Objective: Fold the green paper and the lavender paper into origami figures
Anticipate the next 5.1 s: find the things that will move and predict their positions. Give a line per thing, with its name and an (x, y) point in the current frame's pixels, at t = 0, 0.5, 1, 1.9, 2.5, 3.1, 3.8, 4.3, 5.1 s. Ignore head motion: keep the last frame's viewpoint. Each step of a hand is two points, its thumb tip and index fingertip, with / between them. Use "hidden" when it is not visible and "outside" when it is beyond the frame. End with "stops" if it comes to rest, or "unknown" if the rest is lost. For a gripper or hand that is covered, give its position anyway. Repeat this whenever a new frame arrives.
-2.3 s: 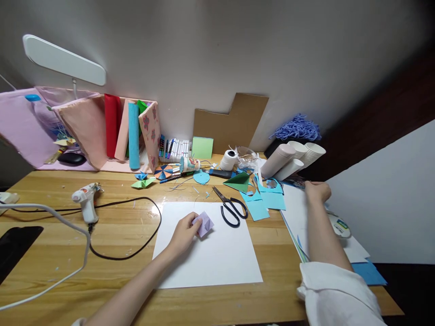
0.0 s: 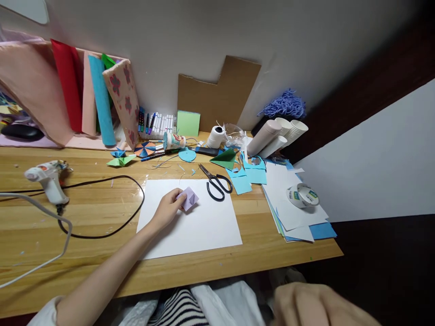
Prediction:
lavender origami paper: (189, 199) (189, 199) (187, 199) (188, 203) (186, 194) (189, 193) stops
right hand: (297, 321)/(275, 298) (245, 234)/(245, 248) (189, 195)/(187, 203) (195, 200)/(186, 192) (192, 202)/(188, 201) (189, 200)/(191, 202) (189, 201)/(189, 198) (191, 199)/(190, 199) (192, 197)/(199, 192)

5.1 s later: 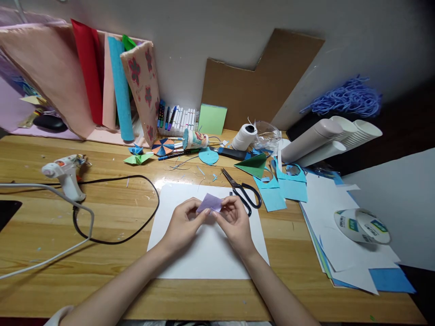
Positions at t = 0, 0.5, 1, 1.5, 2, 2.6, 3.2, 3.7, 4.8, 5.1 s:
right hand: (215, 212)/(222, 206) (215, 211)/(221, 201) (212, 209)/(216, 212) (213, 210)/(221, 220) (213, 208)/(212, 213) (212, 210)/(213, 217) (212, 211)/(216, 220) (212, 210)/(216, 219) (219, 208)/(215, 201) (221, 208)/(217, 205)

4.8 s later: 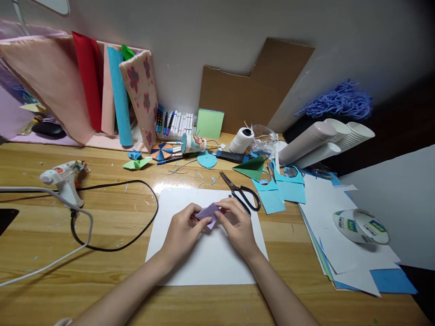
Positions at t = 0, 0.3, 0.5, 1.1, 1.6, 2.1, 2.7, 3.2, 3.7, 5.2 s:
lavender origami paper: (209, 215) (210, 216) (209, 218) (208, 227) (211, 230) (213, 223) (215, 225) (214, 222) (213, 223) (210, 210)
left hand: (210, 217)/(206, 216) (209, 215)/(211, 210) (209, 216)/(210, 215) (209, 217)/(208, 228) (210, 216)/(209, 230) (209, 218)/(212, 224) (214, 221)/(214, 225) (211, 216)/(214, 221) (212, 220)/(217, 226) (206, 208)/(209, 208)
right hand: (218, 211)/(214, 205) (220, 211)/(216, 208) (219, 213)/(214, 211) (216, 224)/(210, 220) (220, 229)/(211, 222) (217, 215)/(216, 212) (217, 214)/(217, 212) (218, 212)/(217, 209) (215, 212)/(215, 211) (214, 215)/(212, 208)

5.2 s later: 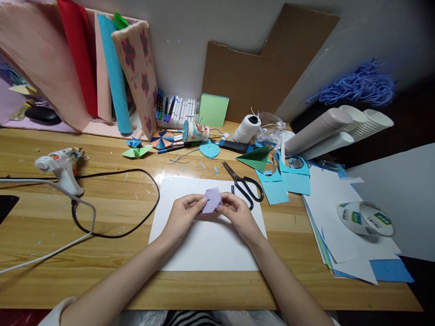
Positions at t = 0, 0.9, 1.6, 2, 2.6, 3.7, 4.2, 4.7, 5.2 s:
lavender origami paper: (212, 200) (211, 203) (214, 206) (210, 214) (210, 208) (207, 214) (205, 208) stops
left hand: (208, 198)/(212, 198) (214, 207)/(211, 201) (210, 204)/(207, 207) (216, 213)/(215, 204) (211, 203)/(210, 200) (220, 223)/(221, 215) (206, 199)/(215, 204) (215, 213)/(222, 205) (211, 214)/(217, 202)
right hand: (217, 205)/(214, 198) (215, 207)/(215, 209) (220, 204)/(220, 205) (215, 210)/(215, 198) (218, 206)/(222, 202) (222, 218)/(215, 219) (215, 222)/(212, 219) (219, 218)/(207, 219) (220, 213)/(209, 215)

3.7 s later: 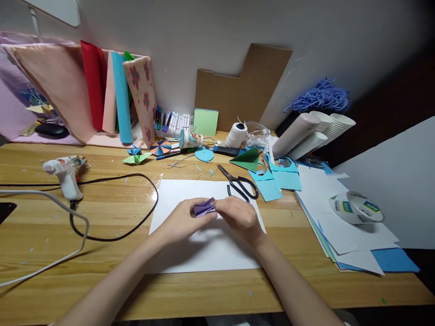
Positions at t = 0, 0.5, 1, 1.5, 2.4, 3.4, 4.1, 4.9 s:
lavender origami paper: (205, 207) (203, 202) (203, 205) (204, 203) (211, 200) (212, 207) (216, 215) (215, 221)
left hand: (217, 213)/(219, 209) (203, 193)/(212, 199) (212, 204)/(219, 200) (208, 207)/(214, 197) (206, 196)/(207, 190) (207, 201)/(205, 204) (211, 205)/(213, 212) (209, 203)/(208, 216)
right hand: (220, 210)/(212, 211) (213, 215)/(210, 210) (216, 211)/(205, 212) (217, 207)/(207, 209) (213, 212)/(209, 204) (223, 198)/(220, 188) (220, 201)/(217, 200) (220, 207)/(215, 209)

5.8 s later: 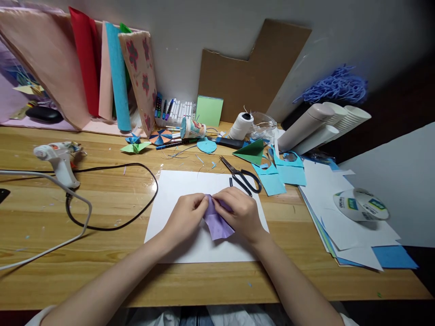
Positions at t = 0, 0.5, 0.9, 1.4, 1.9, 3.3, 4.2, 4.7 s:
lavender origami paper: (217, 218) (218, 218) (216, 220) (214, 223) (214, 223) (211, 230) (206, 223) (205, 224)
left hand: (210, 198)/(205, 213) (209, 195)/(206, 211) (208, 196)/(211, 207) (207, 198)/(209, 208) (208, 195)/(203, 210) (210, 198)/(218, 205) (209, 194)/(209, 198) (209, 194)/(210, 199)
right hand: (216, 200)/(212, 202) (215, 198)/(210, 198) (214, 200)/(210, 201) (212, 203)/(211, 206) (210, 202)/(211, 206) (211, 212)/(210, 216) (209, 204)/(205, 210) (209, 204)/(204, 210)

